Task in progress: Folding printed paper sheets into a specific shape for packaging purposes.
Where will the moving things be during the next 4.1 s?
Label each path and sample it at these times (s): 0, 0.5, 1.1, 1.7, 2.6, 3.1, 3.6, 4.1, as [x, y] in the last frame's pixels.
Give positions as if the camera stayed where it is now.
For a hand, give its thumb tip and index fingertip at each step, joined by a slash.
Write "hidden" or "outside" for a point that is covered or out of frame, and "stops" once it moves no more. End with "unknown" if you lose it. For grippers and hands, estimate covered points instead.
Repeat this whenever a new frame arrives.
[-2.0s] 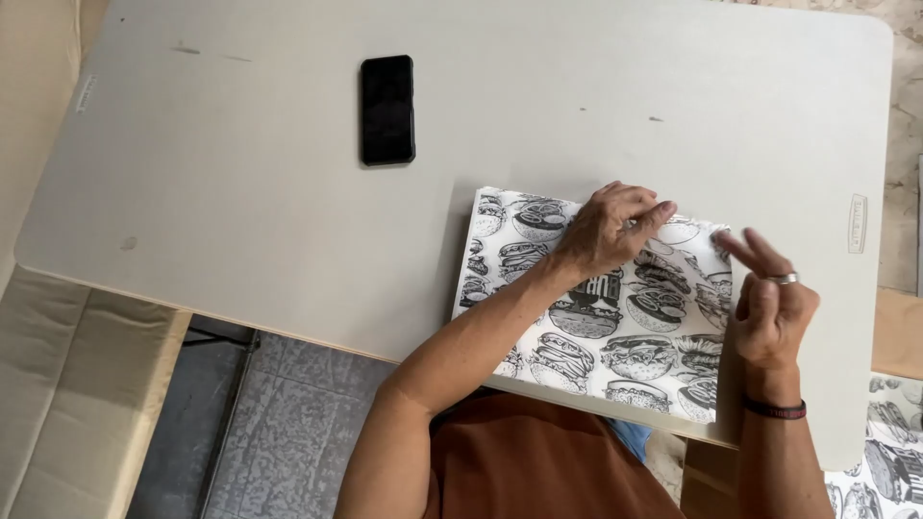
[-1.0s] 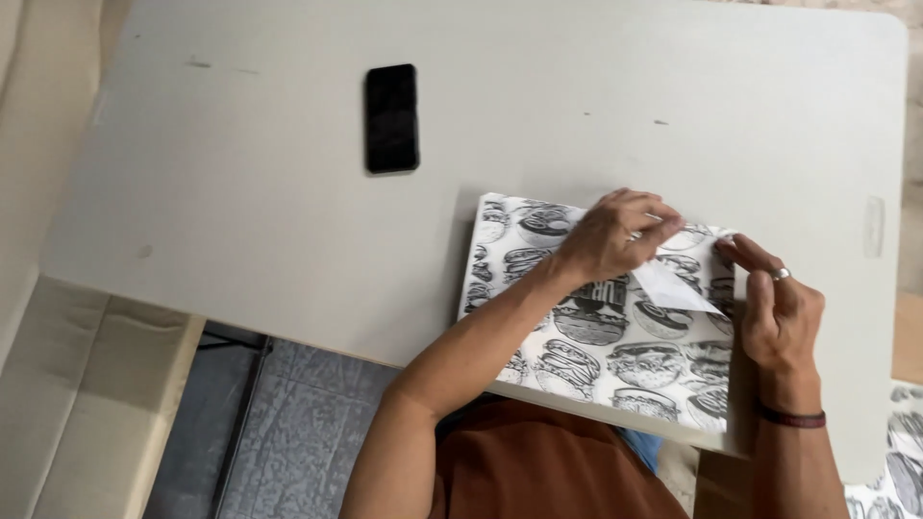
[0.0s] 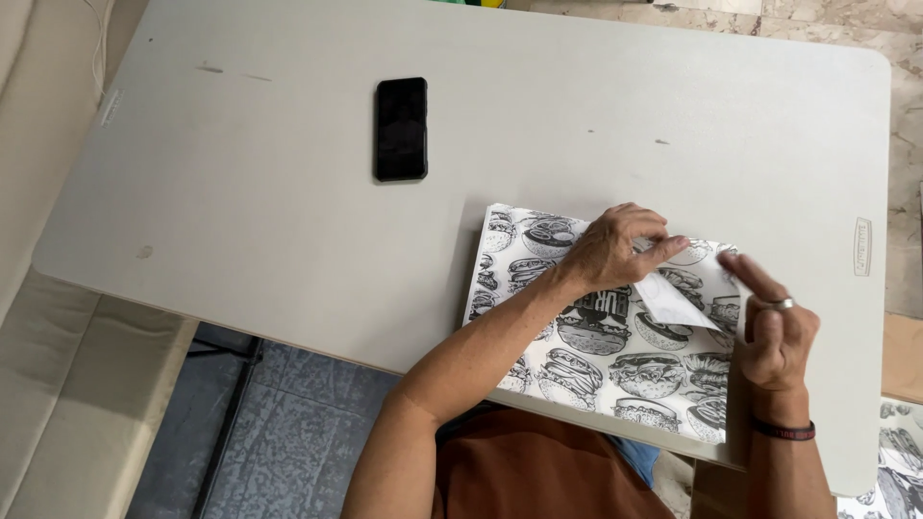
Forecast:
left hand: [684, 250]/[661, 261] [676, 232]/[682, 242] [672, 220]/[674, 240] [678, 229]/[652, 268] [689, 237]/[653, 272] [677, 228]/[648, 262] [678, 227]/[647, 271] [676, 228]/[653, 264]
right hand: [769, 310]/[747, 257] [765, 286]/[744, 253] [804, 290]/[772, 250] [776, 271]/[737, 234] [766, 276]/[728, 241] [787, 280]/[768, 235] [747, 272]/[717, 237] [800, 278]/[764, 239]

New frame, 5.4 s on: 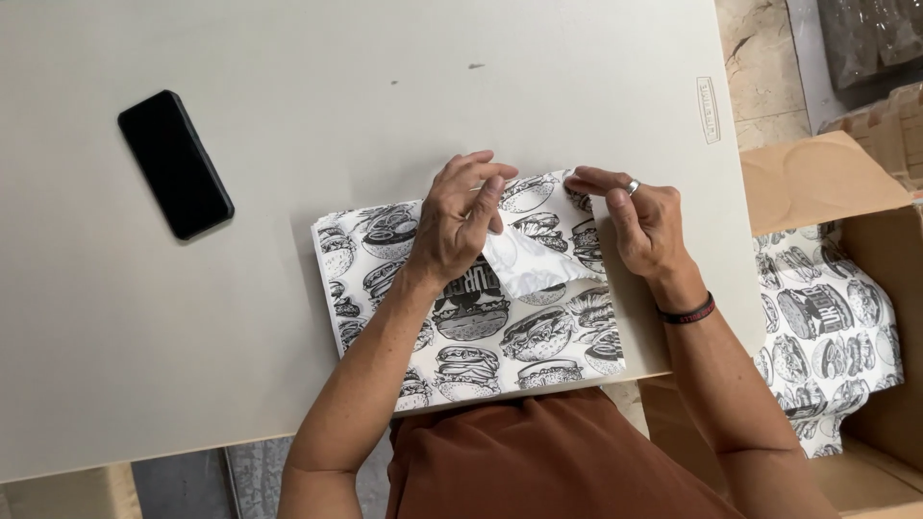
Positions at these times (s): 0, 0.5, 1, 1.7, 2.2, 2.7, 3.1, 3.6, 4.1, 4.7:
left hand: [499, 183]/[498, 233] [497, 182]/[501, 198] [510, 182]/[498, 233] [506, 182]/[492, 231] [487, 180]/[505, 214] [498, 181]/[496, 228] [490, 178]/[509, 208] [499, 182]/[500, 227] [479, 173]/[500, 210] [496, 181]/[499, 226]

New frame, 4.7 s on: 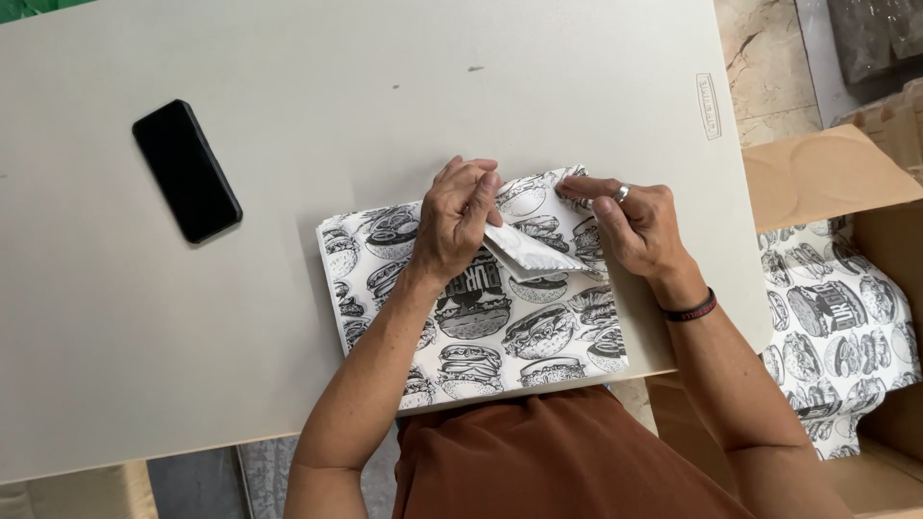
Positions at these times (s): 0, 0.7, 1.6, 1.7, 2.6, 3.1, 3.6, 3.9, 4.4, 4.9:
left hand: [493, 179]/[498, 224] [498, 178]/[499, 227] [515, 194]/[503, 221] [515, 201]/[511, 199] [507, 219]/[502, 228] [515, 212]/[519, 192] [509, 229]/[508, 233] [515, 219]/[526, 208] [523, 215]/[524, 212] [512, 215]/[522, 202]
right hand: [603, 192]/[566, 178] [598, 186]/[566, 176] [563, 189]/[555, 184] [559, 191]/[557, 187] [573, 191]/[566, 174] [559, 193]/[567, 190] [560, 205]/[565, 188] [571, 189]/[566, 184] [570, 200]/[565, 204] [564, 189]/[555, 176]

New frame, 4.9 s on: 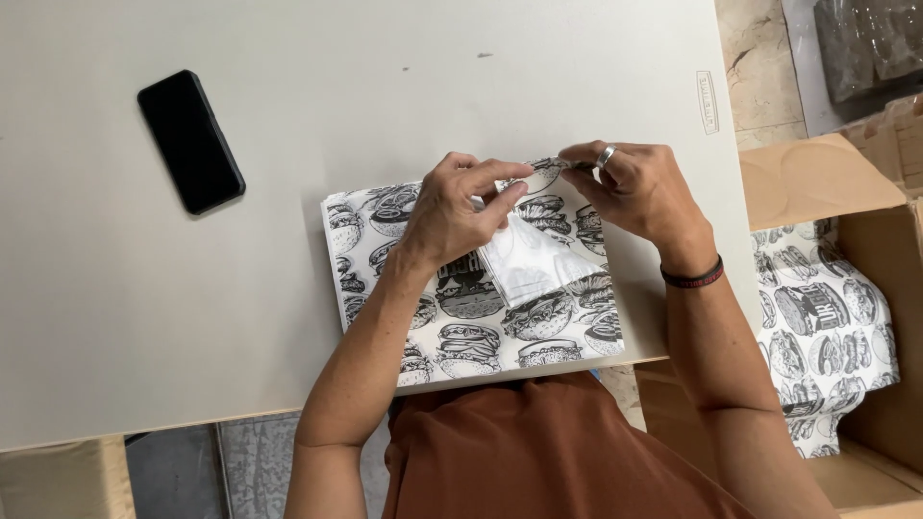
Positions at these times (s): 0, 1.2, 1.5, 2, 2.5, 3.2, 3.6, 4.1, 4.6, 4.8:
thin batch of burger-print paper sheets: [472, 275] [473, 274] [474, 274] [472, 273] [471, 274] [472, 273] [471, 272] [464, 271] [464, 54] [473, 36]
left hand: [521, 190]/[532, 178] [518, 213]/[505, 222] [526, 199]/[536, 180] [527, 202]/[526, 199] [529, 196]/[537, 179] [511, 222]/[506, 220] [527, 187]/[537, 160] [346, 242]/[287, 206] [338, 62]/[335, 44] [355, 46]/[358, 33]
right hand: [571, 170]/[563, 156] [575, 173]/[568, 163] [577, 178]/[575, 176] [573, 178]/[572, 185] [567, 179]/[562, 177] [572, 179]/[567, 169] [572, 167]/[577, 186] [563, 211]/[560, 211] outside outside

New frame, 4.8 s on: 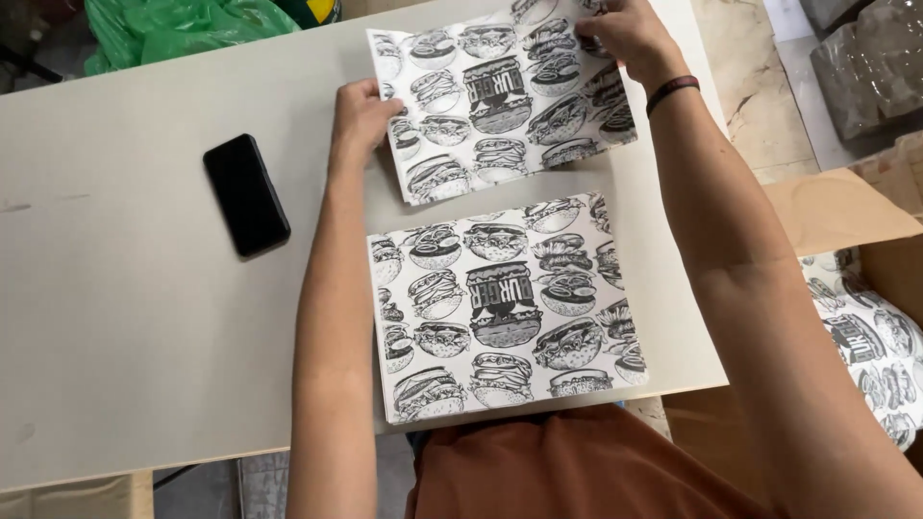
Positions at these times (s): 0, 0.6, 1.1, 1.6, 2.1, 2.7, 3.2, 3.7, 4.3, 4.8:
thick batch of burger-print paper sheets: [505, 306] [505, 306] [493, 300] [514, 304] [517, 309] [535, 291] [530, 306] [497, 319] [531, 314] [515, 328]
left hand: [399, 108]/[401, 97] [412, 337]/[383, 301] [401, 330]/[380, 296] [410, 329]/[373, 298] [407, 341]/[409, 324] [425, 349]/[407, 332] [420, 334]/[417, 306] [412, 319]/[400, 328] [459, 387]/[496, 377] [424, 329]/[418, 319]
right hand: [575, 24]/[579, 22] [614, 287]/[623, 284] [608, 294]/[622, 280] [598, 292]/[599, 292] [610, 305]/[615, 315] [650, 307]/[652, 302] [627, 271]/[646, 306] [583, 358]/[533, 345] [608, 270]/[620, 280] [596, 316]/[573, 292]

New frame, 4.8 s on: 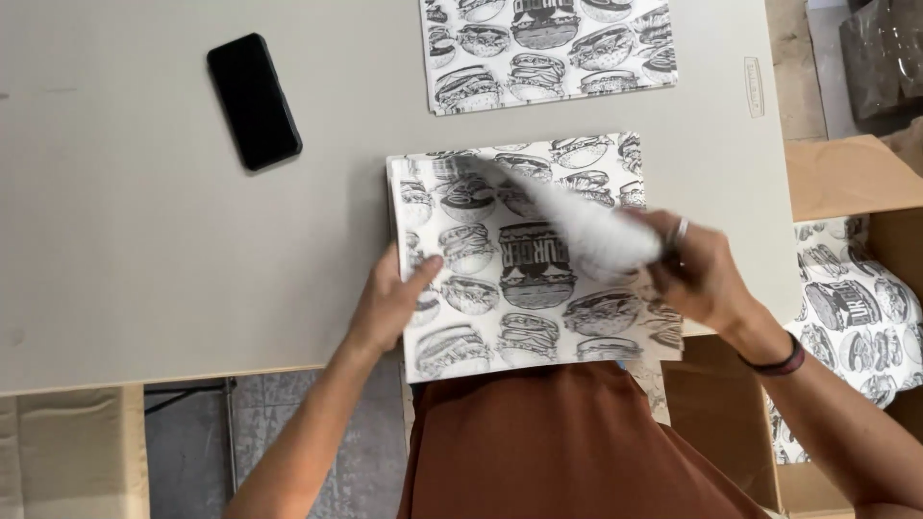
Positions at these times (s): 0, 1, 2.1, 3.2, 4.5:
left hand: [442, 256]/[433, 248] [477, 283]/[470, 264] [453, 280]/[466, 248] [437, 233]/[433, 226] [430, 230]/[430, 223]
right hand: [623, 250]/[602, 224] [634, 203]/[639, 205] [630, 188]/[630, 174] [641, 144]/[635, 169] [609, 163]/[617, 156]

